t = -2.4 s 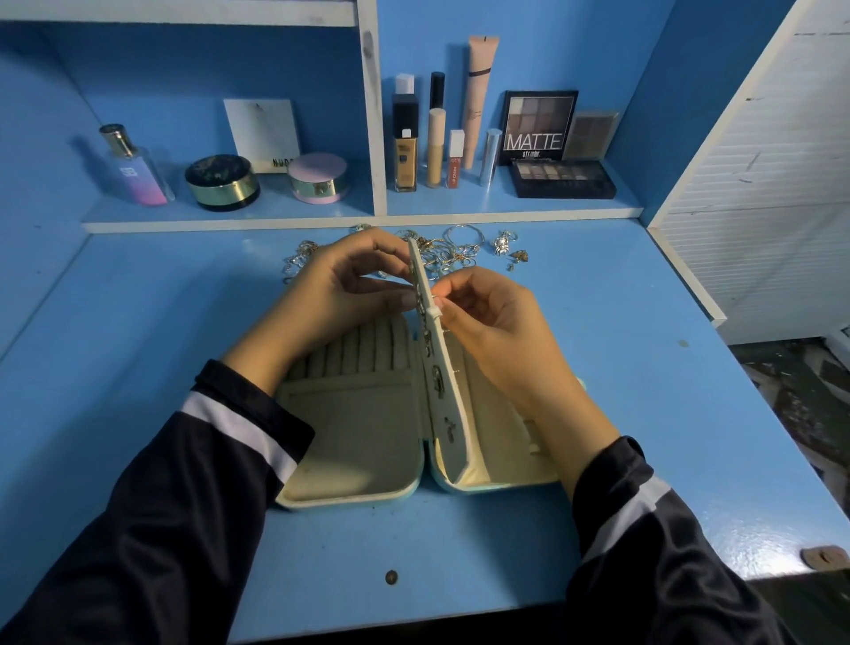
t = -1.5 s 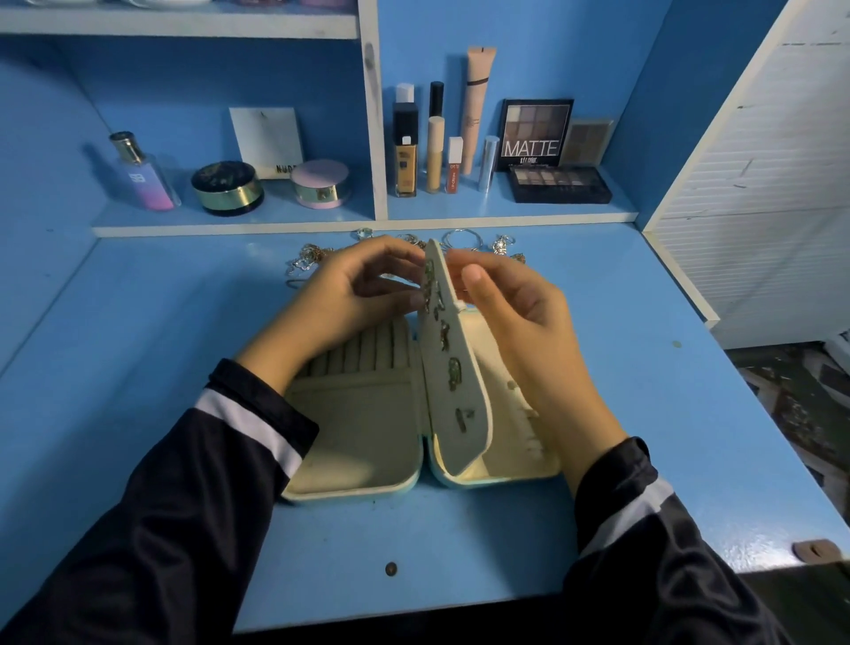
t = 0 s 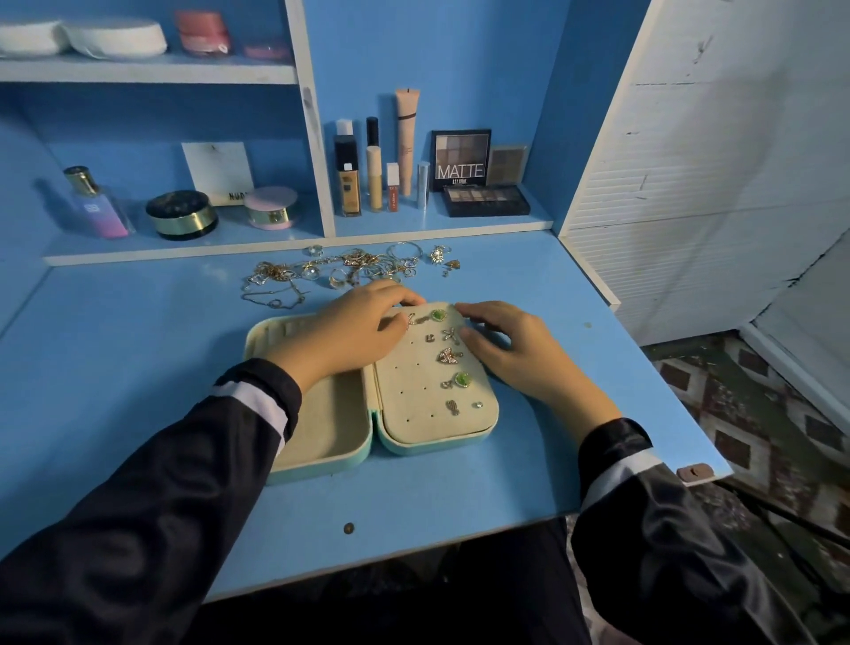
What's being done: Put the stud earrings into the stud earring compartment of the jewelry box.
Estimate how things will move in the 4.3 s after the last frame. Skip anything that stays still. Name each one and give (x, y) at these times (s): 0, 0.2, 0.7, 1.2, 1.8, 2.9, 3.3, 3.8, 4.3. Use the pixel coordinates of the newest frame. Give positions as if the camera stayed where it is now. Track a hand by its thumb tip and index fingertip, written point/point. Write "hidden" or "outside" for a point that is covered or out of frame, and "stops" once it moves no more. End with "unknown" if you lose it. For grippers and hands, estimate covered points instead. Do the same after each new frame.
gold leaf-shaped stud earring: (453, 265) (453, 265) (453, 265) (453, 265) (449, 263) (425, 254) (425, 255) (435, 243) (446, 230)
left hand: (404, 311)/(422, 298) (414, 312)/(427, 293) (414, 276)/(422, 260) (442, 256)/(454, 253) (444, 263)/(455, 266) (443, 252)/(447, 255) (441, 258)/(447, 258) (441, 247)/(445, 249) (439, 231)/(444, 226)
right hand: (461, 330)/(454, 310) (459, 327)/(455, 308) (468, 297)/(475, 274) (470, 287)/(477, 263) (470, 288)/(476, 264) (469, 278)/(466, 273) (464, 276)/(458, 271) (457, 275)/(445, 269) (463, 279)/(451, 277)

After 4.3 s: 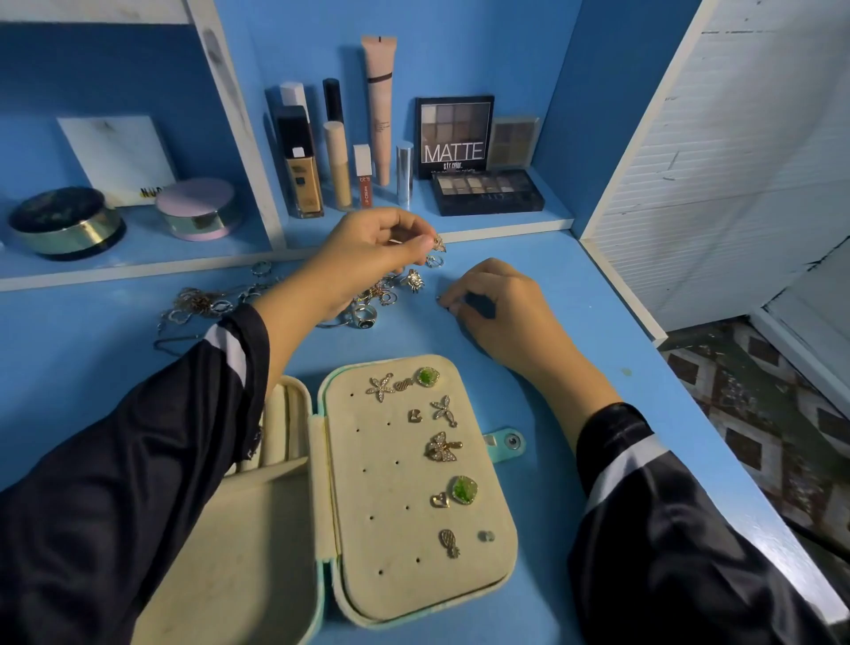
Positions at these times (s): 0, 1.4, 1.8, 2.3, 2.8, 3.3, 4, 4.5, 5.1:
gold leaf-shaped stud earring: (437, 243) (425, 264) (419, 278) (394, 355) (377, 390) (359, 427) hidden hidden (369, 439)
small metal earring back: hidden (477, 275) (480, 292) hidden hidden hidden hidden hidden hidden
left hand: (427, 243)/(434, 238) (427, 247)/(435, 243) (420, 259)/(427, 251) (394, 339)/(398, 330) (372, 394)/(368, 390) (366, 411)/(369, 405) (365, 401)/(374, 393) (376, 431)/(385, 414) (371, 446)/(376, 430)
right hand: (459, 306)/(444, 303) (482, 272)/(476, 273) (483, 296)/(489, 293) (469, 385)/(466, 389) (478, 402)/(473, 408) (477, 393)/(471, 399) (469, 377)/(467, 386) (469, 378)/(465, 386) (470, 383)/(470, 394)

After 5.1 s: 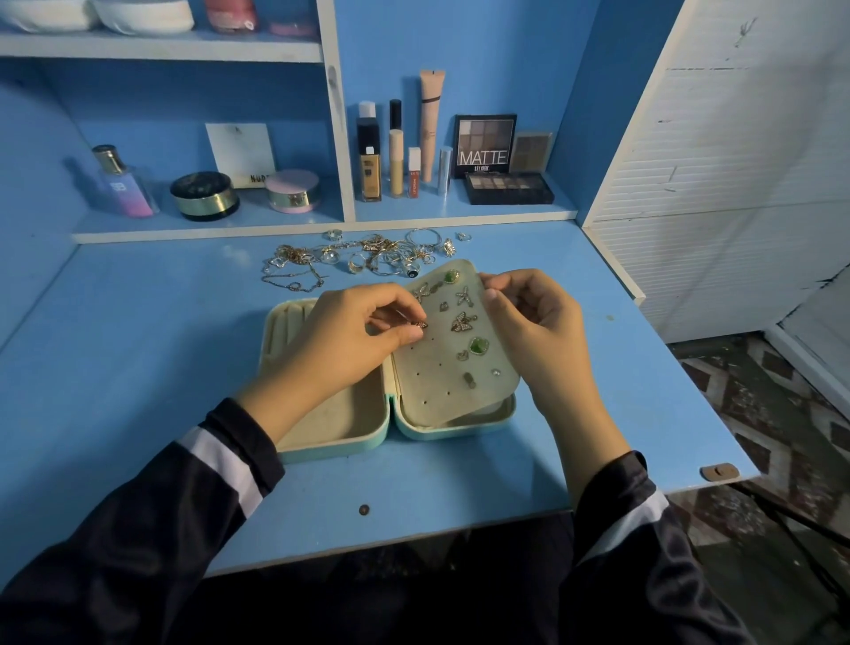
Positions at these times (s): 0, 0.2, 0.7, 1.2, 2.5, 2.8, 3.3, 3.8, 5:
cream perforated earring panel: (452, 344) (451, 345) (452, 346) (451, 342) (451, 340) (451, 339) (449, 336) (433, 330) (393, 328)
gold leaf-shaped stud earring: (420, 324) hidden hidden hidden hidden (406, 323) (411, 319) (403, 317) hidden
left hand: (420, 330)/(425, 318) (414, 329)/(426, 323) (414, 336)/(428, 328) (411, 337)/(415, 338) (410, 318)/(421, 309) (408, 310)/(418, 305) (417, 306)/(420, 274) (410, 306)/(420, 237) (384, 304)/(372, 233)
right hand: (488, 292)/(488, 295) (490, 295)/(489, 297) (491, 297)/(490, 297) (488, 296)/(487, 292) (487, 290)/(485, 289) (485, 289)/(483, 286) (482, 286)/(479, 283) (465, 267)/(466, 262) (404, 305)/(400, 299)

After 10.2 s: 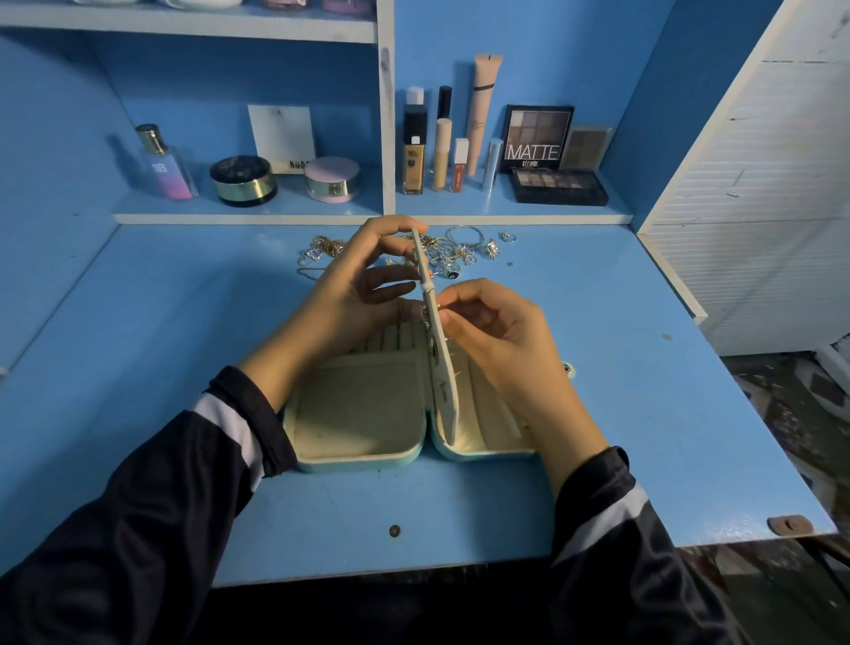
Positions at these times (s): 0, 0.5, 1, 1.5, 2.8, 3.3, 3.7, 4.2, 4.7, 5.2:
cream perforated earring panel: (436, 335) (466, 339) (493, 356) (496, 373) stops
gold leaf-shaped stud earring: hidden (438, 322) hidden hidden (463, 340) stops
left hand: (425, 308)/(419, 233) (450, 309)/(460, 232) (470, 317)/(486, 262) (473, 326)/(487, 290) (499, 218)/(509, 221) (505, 231)/(512, 235) (517, 231)/(513, 236) (513, 232)/(513, 233) (509, 220)/(507, 219) (501, 217)/(504, 214)
right hand: (438, 316)/(433, 305) (494, 286)/(472, 251) (551, 326)/(529, 294) (540, 355)/(528, 328) (532, 282)/(539, 260) (530, 282)/(536, 259) (530, 282)/(536, 259) (531, 283)/(537, 259) (531, 270)/(526, 261) (522, 265)/(510, 260)

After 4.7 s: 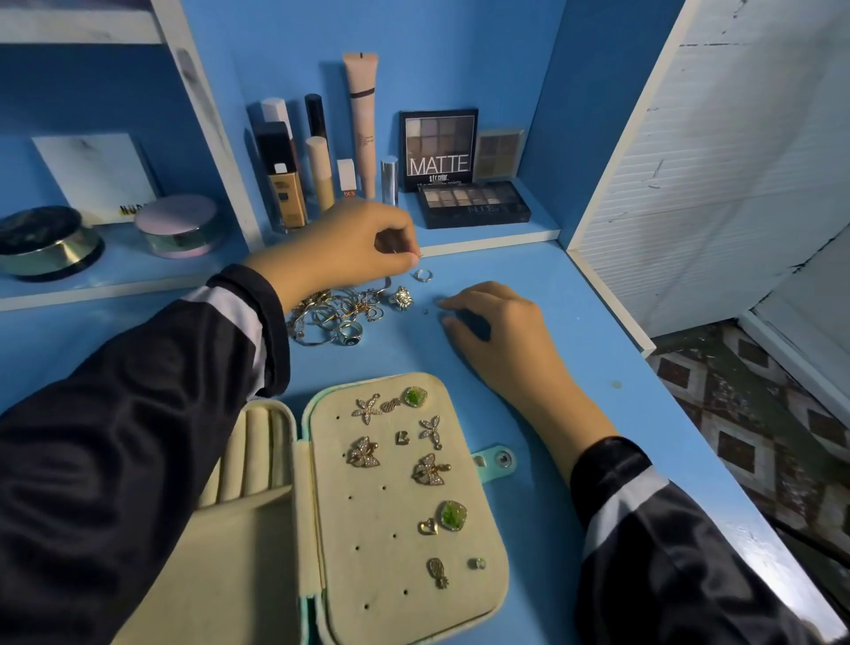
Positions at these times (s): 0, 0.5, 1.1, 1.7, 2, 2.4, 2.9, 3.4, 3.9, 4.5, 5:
cream perforated earring panel: (405, 503) (405, 503) (405, 503) (405, 503) (405, 503) (405, 503) (409, 502) (405, 503) (405, 501) (405, 492) (403, 480)
tiny stud earring: (417, 259) (406, 256) (398, 270) (376, 317) (367, 369) (373, 449) (366, 475) (373, 485) (374, 483) hidden hidden
small metal earring back: (426, 313) (424, 310) (441, 295) (442, 341) (456, 394) hidden hidden hidden hidden hidden hidden
left hand: (416, 258)/(414, 257) (404, 258)/(408, 254) (394, 271)/(401, 262) (363, 309)/(377, 310) (354, 364)/(370, 359) (359, 445)/(379, 442) (353, 477)/(369, 458) (366, 481)/(382, 479) (372, 487)/(377, 478) (380, 472)/(372, 368) (375, 469)/(375, 340)
right hand: (450, 319)/(444, 306) (439, 311)/(425, 307) (453, 297)/(444, 301) (453, 336)/(442, 337) (471, 392)/(457, 391) (489, 438)/(468, 434) (489, 426)/(473, 419) (483, 420)/(469, 408) (481, 418)/(468, 404) (483, 423)/(470, 410) (479, 413)/(466, 396)

